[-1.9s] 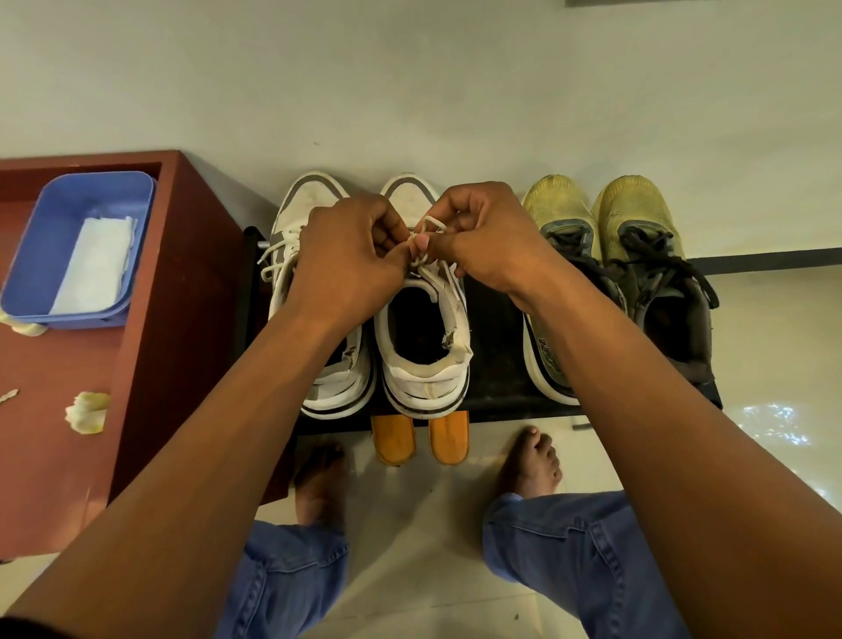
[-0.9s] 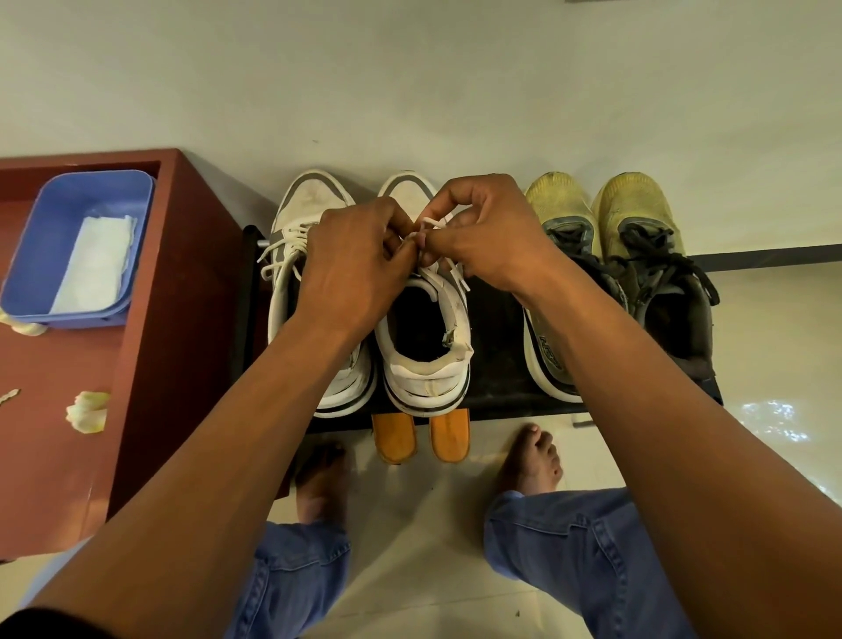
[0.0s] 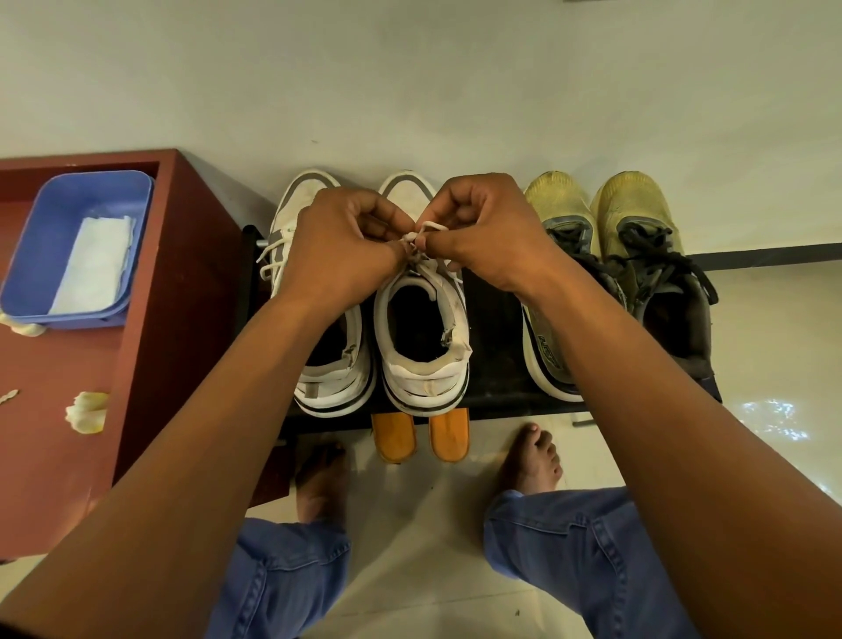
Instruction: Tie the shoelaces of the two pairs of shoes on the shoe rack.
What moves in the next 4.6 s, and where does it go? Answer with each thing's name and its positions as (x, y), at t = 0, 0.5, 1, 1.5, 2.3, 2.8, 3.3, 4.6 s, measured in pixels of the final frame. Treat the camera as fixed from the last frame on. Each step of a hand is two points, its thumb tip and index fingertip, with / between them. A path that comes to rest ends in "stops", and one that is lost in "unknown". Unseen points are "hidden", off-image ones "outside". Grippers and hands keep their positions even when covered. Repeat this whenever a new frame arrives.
white shoelace: (417, 241) (412, 244) (413, 244) (410, 249) (411, 258) (410, 258) (416, 250) (428, 253)
left hand: (413, 247)/(410, 231) (402, 233)/(396, 214) (404, 234)/(401, 230) (379, 246)/(381, 242) (335, 241)/(348, 246) (335, 234)/(338, 245) (397, 240)/(380, 245) (424, 278)/(407, 288)
right hand: (422, 246)/(428, 234) (417, 245)/(422, 234) (423, 243)/(424, 225) (447, 256)/(445, 252) (456, 267)/(460, 265) (456, 264)/(458, 263) (442, 234)/(442, 211) (434, 289)/(454, 260)

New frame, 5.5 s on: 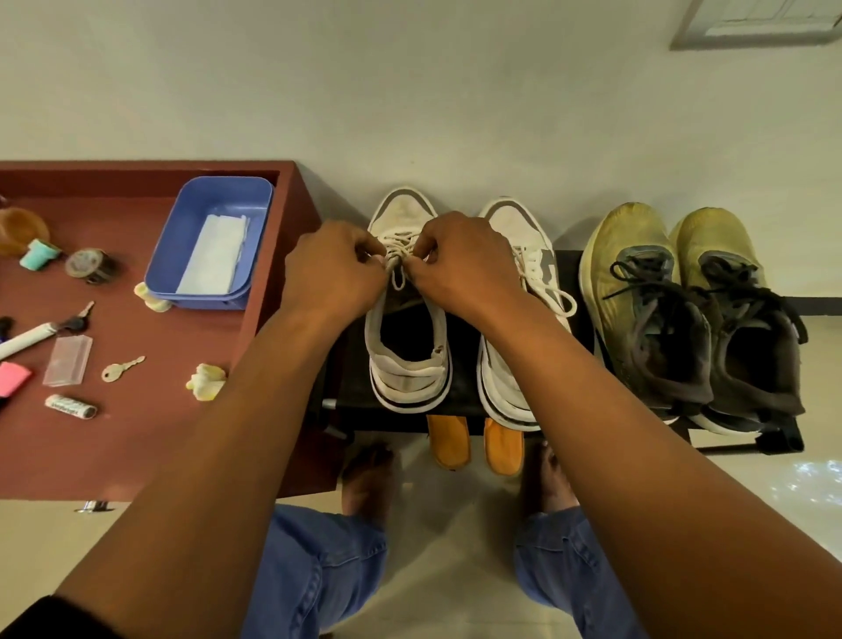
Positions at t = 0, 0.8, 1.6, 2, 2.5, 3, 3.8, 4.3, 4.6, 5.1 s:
left hand: (377, 253)/(386, 243) (369, 265)/(373, 264) (388, 249)/(397, 239) (395, 249)/(400, 242) (388, 243)/(401, 227) (401, 259)/(405, 248) (395, 241)/(398, 233) (397, 250)/(395, 246) (393, 249)/(394, 240) (386, 268)/(392, 259)
right hand: (410, 259)/(417, 262) (450, 240)/(440, 228) (430, 248)/(410, 246) (422, 256)/(412, 252) (423, 244)/(419, 235) (419, 262)/(412, 255) (422, 247)/(421, 244) (423, 257)/(421, 253) (426, 249)/(422, 245) (436, 270)/(426, 265)

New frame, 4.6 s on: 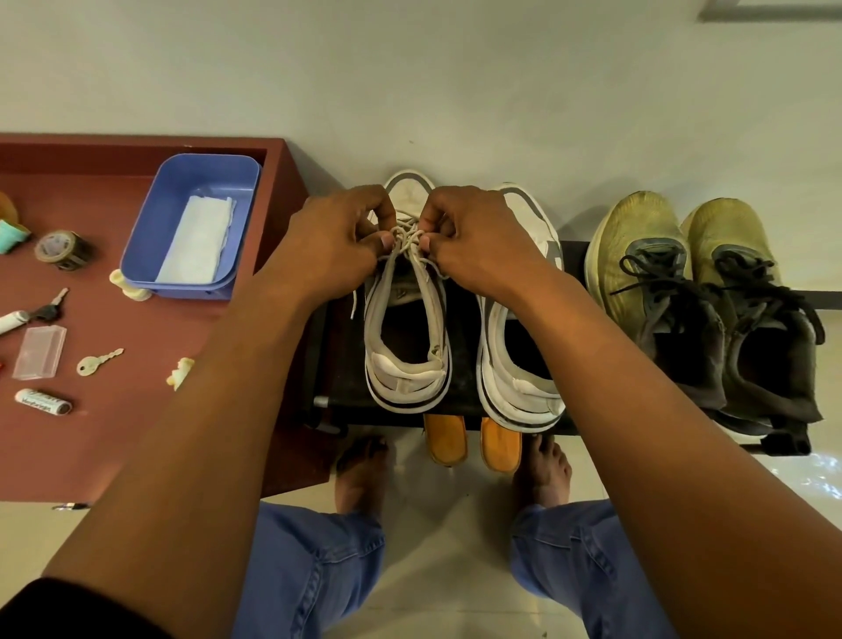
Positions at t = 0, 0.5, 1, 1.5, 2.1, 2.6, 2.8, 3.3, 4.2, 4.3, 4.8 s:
left hand: (391, 239)/(392, 228) (383, 259)/(390, 249) (357, 257)/(359, 259) (376, 264)/(382, 256) (406, 257)/(390, 234) (387, 263)/(369, 261) (372, 263)/(364, 258) (397, 264)/(389, 237) (387, 263)/(393, 245) (386, 263)/(391, 248) (385, 264)/(384, 259)
right hand: (426, 239)/(422, 234) (437, 262)/(426, 256) (446, 262)/(447, 264) (444, 266)/(440, 263) (427, 265)/(429, 251) (424, 258)/(445, 255) (441, 263)/(448, 259) (424, 282)/(421, 264) (406, 264)/(423, 258) (408, 262)/(423, 257) (411, 241)/(427, 247)

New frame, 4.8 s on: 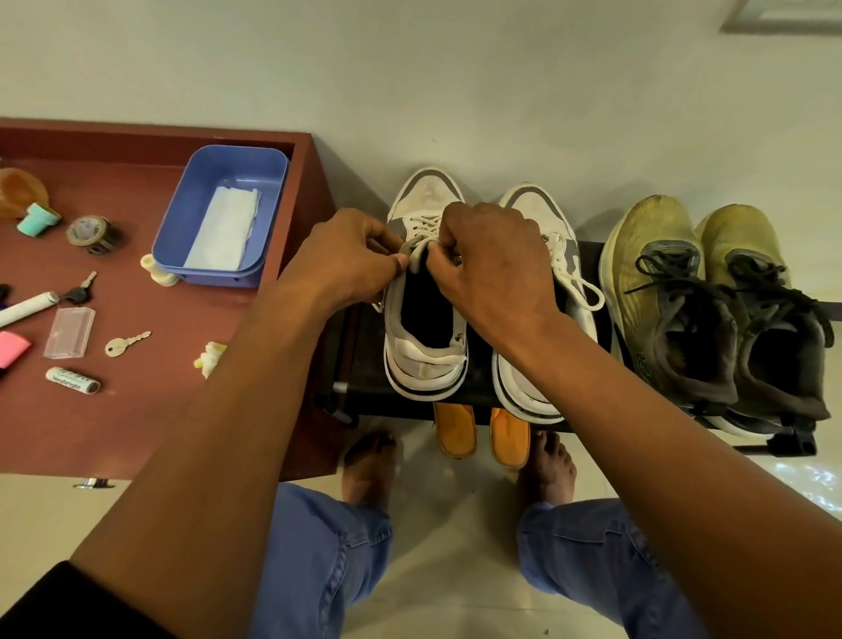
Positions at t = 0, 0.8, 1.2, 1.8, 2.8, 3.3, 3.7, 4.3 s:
white shoelace: (422, 229) (422, 229) (422, 229) (422, 229) (441, 233) (437, 217) (444, 207) (453, 205)
left hand: (408, 257)/(407, 252) (427, 252)/(425, 245) (429, 245)/(424, 243) (406, 250)/(417, 230) (397, 229)/(404, 223) (411, 196)/(415, 166) (407, 146)/(450, 161) (445, 202)/(455, 186)
right hand: (437, 234)/(451, 242) (463, 267)/(460, 244) (459, 251)/(460, 235) (443, 261)/(463, 235) (489, 232)/(480, 234) (450, 223)/(446, 192) (433, 202)/(432, 202) (456, 195)/(477, 182)

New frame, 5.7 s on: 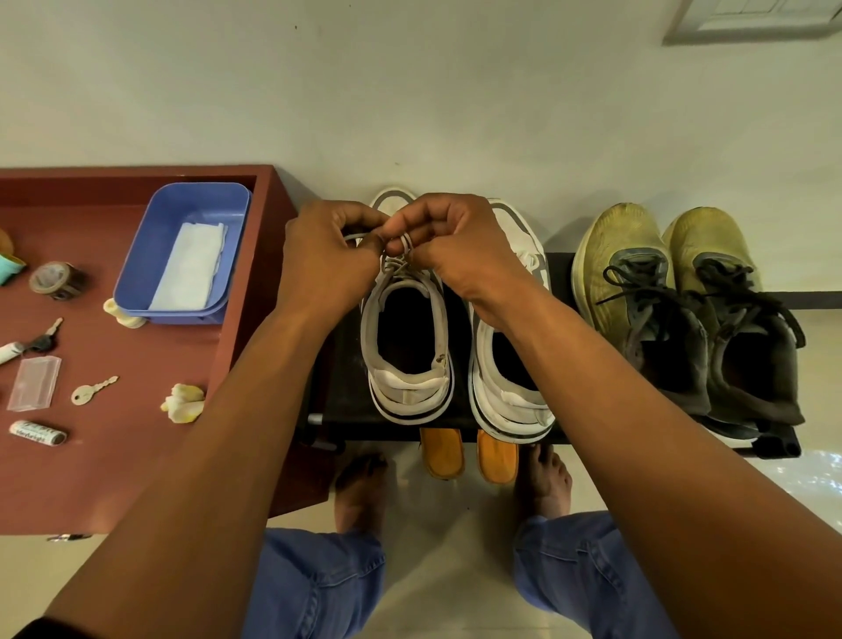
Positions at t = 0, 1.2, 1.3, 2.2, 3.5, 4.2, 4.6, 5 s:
white shoelace: (396, 252) (409, 232) (411, 230) (405, 266) (402, 265) (404, 266) (404, 267) (400, 259)
left hand: (378, 232)/(394, 215) (396, 230)/(400, 225) (393, 228)/(397, 227) (342, 268)/(341, 272) (378, 267)/(381, 263) (382, 270)/(386, 262) (373, 272)/(377, 273) (374, 218)/(380, 254)
right hand: (420, 263)/(394, 238) (438, 182)/(430, 205) (452, 177)/(442, 200) (502, 234)/(490, 236) (438, 272)/(424, 270) (427, 263)/(434, 265) (443, 266)/(448, 267) (419, 235)/(424, 260)

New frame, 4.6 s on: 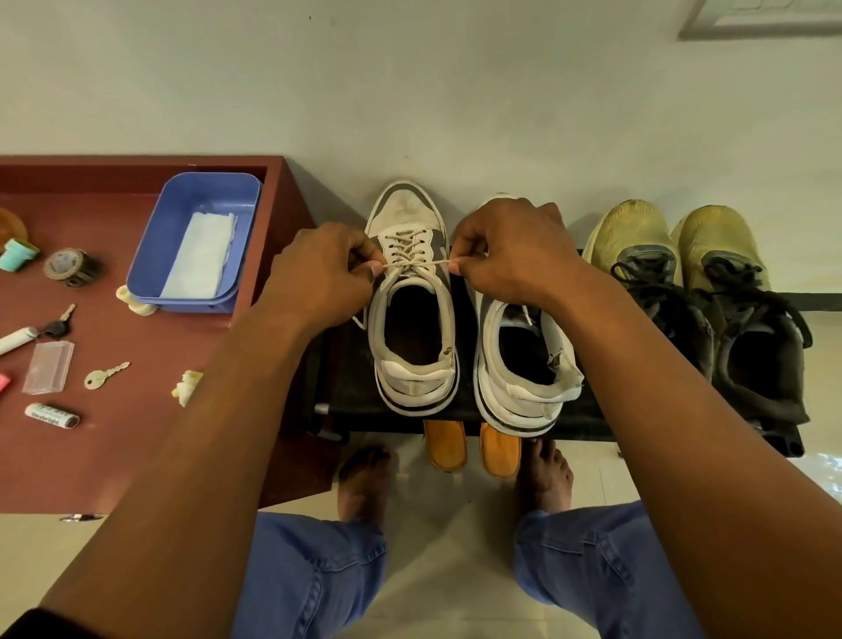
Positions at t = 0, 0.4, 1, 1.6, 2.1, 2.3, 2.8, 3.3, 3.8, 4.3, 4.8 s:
white shoelace: (412, 260) (409, 251) (405, 244) (404, 248) (406, 248) (404, 246) (410, 250) (408, 247) (406, 237) (405, 241) (408, 245)
left hand: (381, 264)/(385, 265) (384, 210)/(390, 246) (390, 244)/(388, 228) (396, 235)/(389, 215) (403, 251)/(389, 217) (407, 250)/(378, 218) (411, 254)/(391, 173) (400, 238)/(379, 199) (403, 238)/(394, 223) (403, 243)/(402, 220) (402, 210)/(403, 213)
right hand: (451, 260)/(456, 260) (429, 227)/(433, 253) (417, 238)/(411, 225) (402, 239)/(412, 211) (407, 250)/(419, 225) (414, 254)/(419, 244) (405, 254)/(416, 247) (409, 247)/(417, 239) (402, 245)/(395, 224) (407, 244)/(410, 213) (404, 253)/(409, 241)

